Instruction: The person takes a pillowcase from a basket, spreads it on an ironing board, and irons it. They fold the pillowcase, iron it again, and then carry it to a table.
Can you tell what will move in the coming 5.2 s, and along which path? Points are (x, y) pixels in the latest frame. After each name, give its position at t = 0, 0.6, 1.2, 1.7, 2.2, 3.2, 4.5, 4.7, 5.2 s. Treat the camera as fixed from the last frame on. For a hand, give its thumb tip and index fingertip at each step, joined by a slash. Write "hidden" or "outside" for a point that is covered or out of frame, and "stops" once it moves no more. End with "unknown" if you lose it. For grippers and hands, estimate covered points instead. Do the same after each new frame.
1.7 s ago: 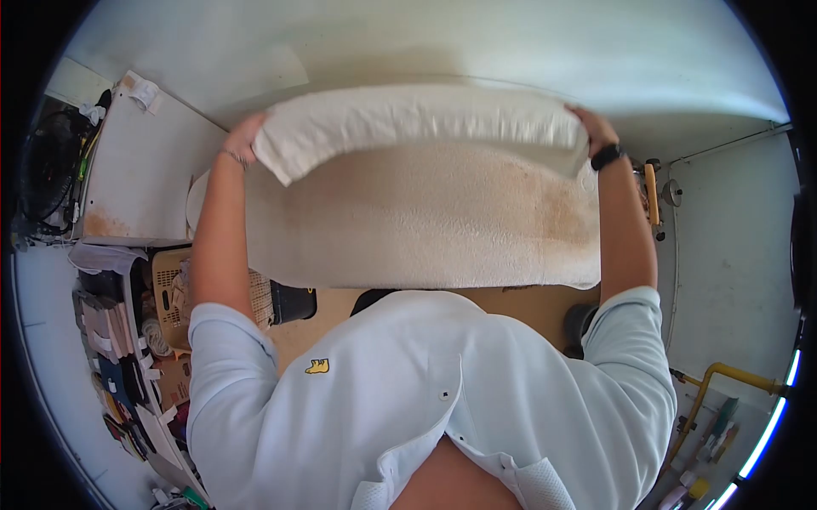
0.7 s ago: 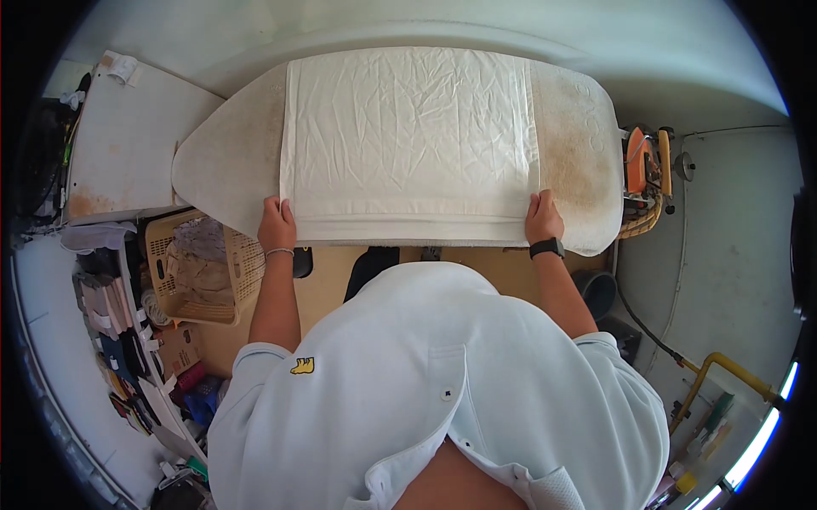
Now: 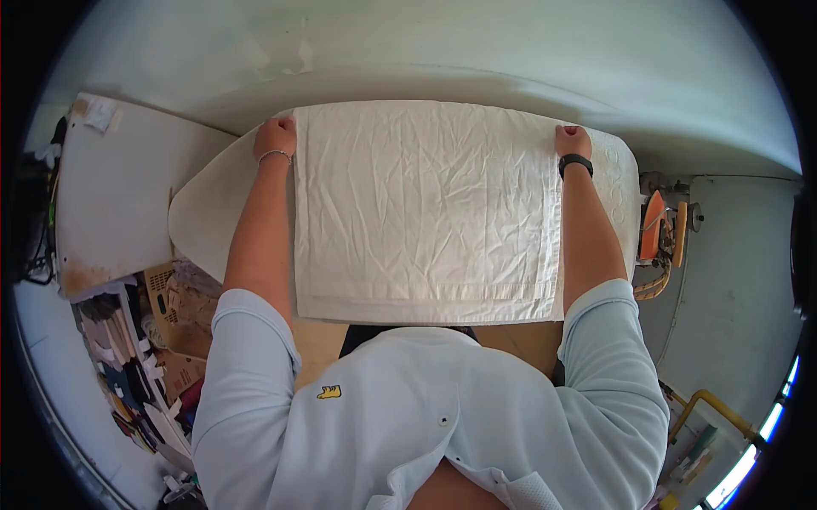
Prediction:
cream pillowcase: (428, 210) (425, 212) (431, 216) (440, 223) (437, 218) (422, 216) stops
orange steam iron: (659, 226) (659, 226) (659, 226) (659, 226) (659, 226) (663, 263) (323, 228) (375, 227) (490, 221)
left hand: (288, 115)/(284, 122) (309, 129)/(302, 107) (299, 257)/(283, 244) (298, 270)/(286, 265) (330, 272)/(308, 246) (302, 308)/(293, 307) (283, 322)/(288, 322) (292, 319)/(294, 316) (306, 309)/(299, 308)
right hand: (558, 124)/(563, 128) (535, 137)/(543, 120) (548, 252)/(565, 235) (563, 274)/(566, 273) (526, 269)/(549, 246) (667, 251)/(666, 258) (320, 227)/(332, 205) (375, 224)/(381, 201) (500, 205)/(507, 195)

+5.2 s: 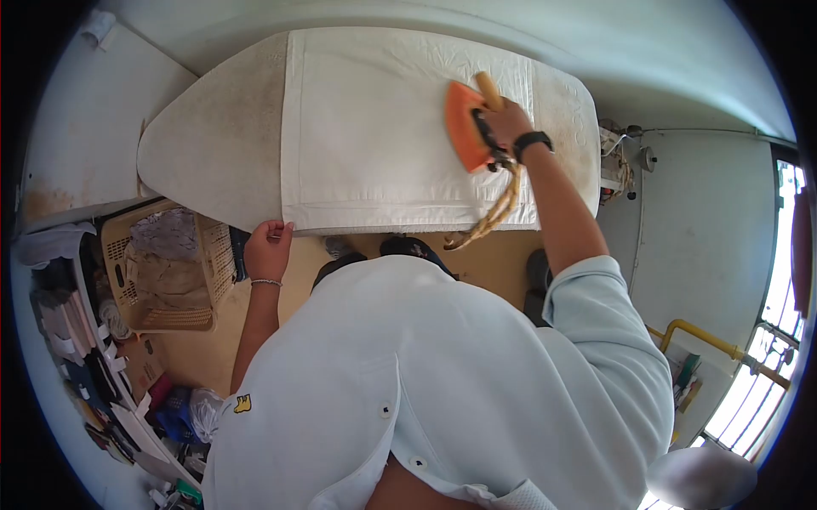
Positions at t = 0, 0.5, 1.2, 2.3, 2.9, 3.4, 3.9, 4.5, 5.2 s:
orange steam iron: (474, 124) (493, 202) (314, 206) (481, 76) (396, 70) (292, 61) (492, 61) (371, 134) (544, 206)
left hand: (289, 221)/(281, 224) (280, 221)/(273, 224) (216, 257)/(219, 259) (330, 63)/(320, 32) (306, 132)/(289, 101) (288, 223)/(279, 227) (286, 225)/(278, 230) (273, 230)/(264, 231) (263, 232)/(256, 224)
right hand: (484, 107)/(487, 103) (513, 205)/(501, 180) (320, 199)/(315, 179) (491, 62)/(495, 63) (405, 55)/(404, 46) (288, 38)/(289, 28) (504, 44)/(507, 48) (369, 131)/(365, 114) (559, 197)/(562, 189)

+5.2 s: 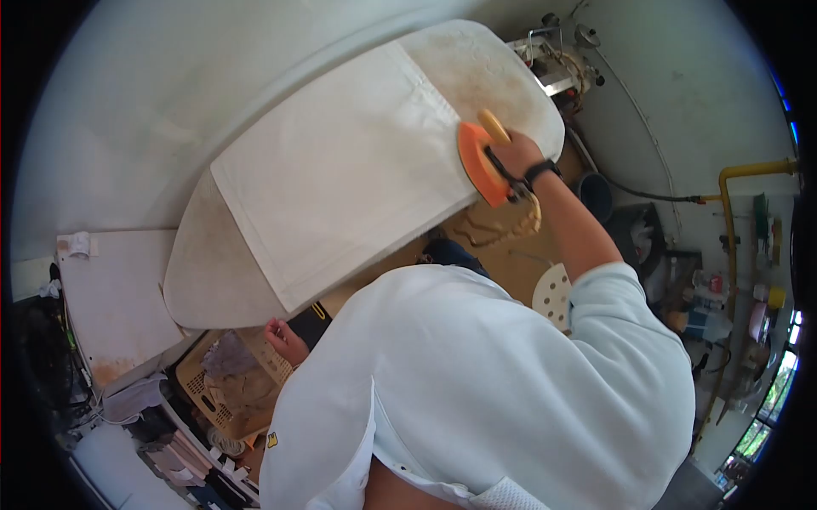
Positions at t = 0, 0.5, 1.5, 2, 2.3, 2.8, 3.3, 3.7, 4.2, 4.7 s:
cream pillowcase: (347, 172) (343, 167) (330, 157) (240, 33) (179, 80) (358, 301) (349, 293) (331, 198) (341, 188) (338, 190)
orange steam iron: (486, 158) (550, 78) (548, 59) stops
left hand: (279, 319)/(272, 316) (284, 303)/(277, 310) (233, 286)/(227, 278) (49, 203)/(46, 197) unknown
right hand: (493, 139)/(498, 128) (554, 64)/(561, 68) (465, 168)/(448, 153) outside unknown

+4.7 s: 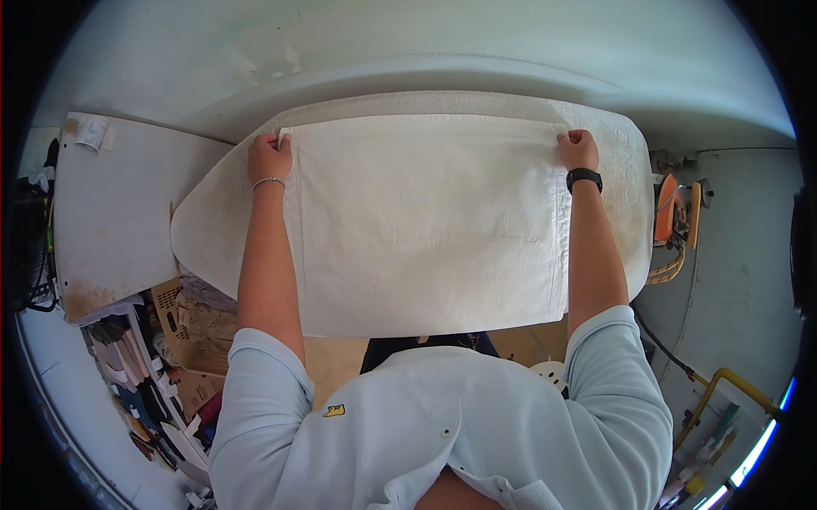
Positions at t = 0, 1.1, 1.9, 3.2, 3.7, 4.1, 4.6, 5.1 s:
cream pillowcase: (428, 223) (420, 228) (405, 224) (378, 194) (379, 191) (438, 197) (399, 266) (468, 148)
left hand: (284, 131)/(274, 136) (393, 286)/(377, 246) (409, 309)/(421, 303) (439, 294)/(440, 296) (440, 294)/(442, 298) (376, 373)/(381, 370) (154, 312)/(162, 296) (252, 205)/(250, 202)
right hand: (561, 131)/(570, 132) (451, 285)/(456, 251) (430, 98)/(423, 79) (412, 79)/(417, 79) (413, 76)/(423, 72) (478, 9)/(468, 11) (693, 191)/(683, 171) (647, 227)/(645, 218)

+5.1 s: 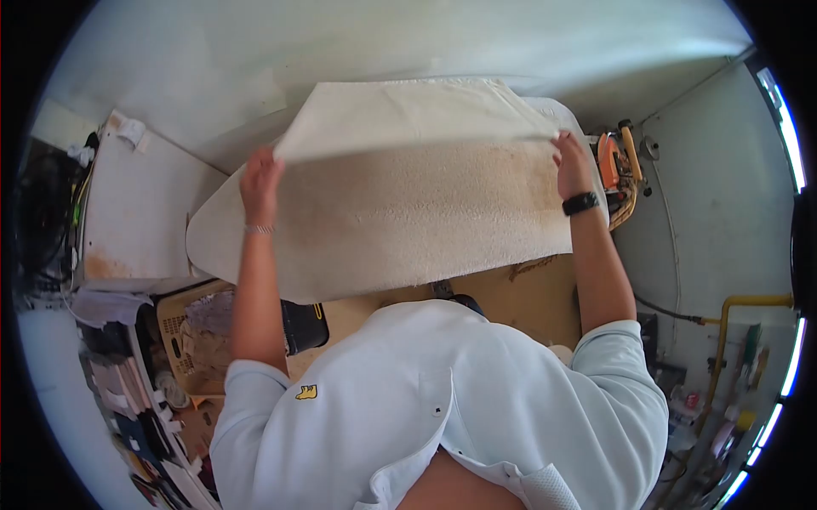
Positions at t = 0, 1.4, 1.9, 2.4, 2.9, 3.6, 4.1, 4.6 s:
cream pillowcase: (415, 115) (416, 195) stops
orange steam iron: (614, 161) (614, 161) (614, 161) (614, 161) (613, 160) (550, 189) (350, 164) (368, 257)
left hand: (279, 159)/(277, 159) (323, 156)/(317, 163) (323, 152)/(315, 154) (365, 215)/(344, 187) (334, 266)/(312, 247) (334, 259)/(290, 231) (331, 258)/(286, 234) (250, 254)/(228, 240)
right hand: (556, 135)/(553, 132) (493, 159)/(504, 154) (493, 153)/(501, 145) (469, 195)/(470, 163) (626, 155)/(639, 149) (561, 182)/(557, 165) (335, 154)/(339, 136) (354, 264)/(357, 238)

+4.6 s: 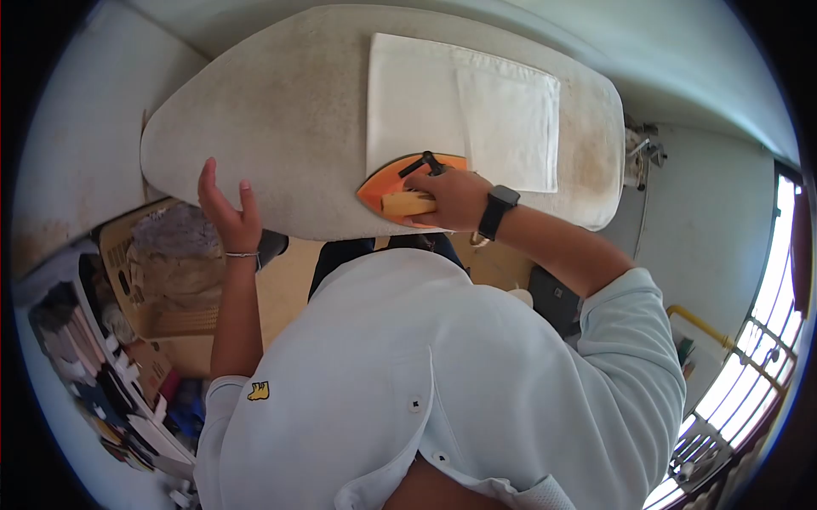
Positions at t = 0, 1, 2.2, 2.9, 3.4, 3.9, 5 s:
cream pillowcase: (462, 112) (462, 112) (462, 112) (454, 123) (467, 113) (319, 327) (227, 452)
orange steam iron: (411, 193) (560, 90) (585, 195) (634, 163) hidden hidden hidden
left hand: (251, 176)/(217, 156) (375, 42)/(336, 33) (363, 49)/(335, 42) (357, 174)/(339, 184) (406, 177)/(382, 161) (333, 427)/(334, 424) (268, 484)/(266, 482)
right hand: (415, 210)/(413, 172) (567, 71)/(567, 79) (598, 177)/(596, 193) (645, 155)/(644, 151) (535, 195)/(524, 202) (355, 279)/(360, 280) (188, 439)/(187, 438)

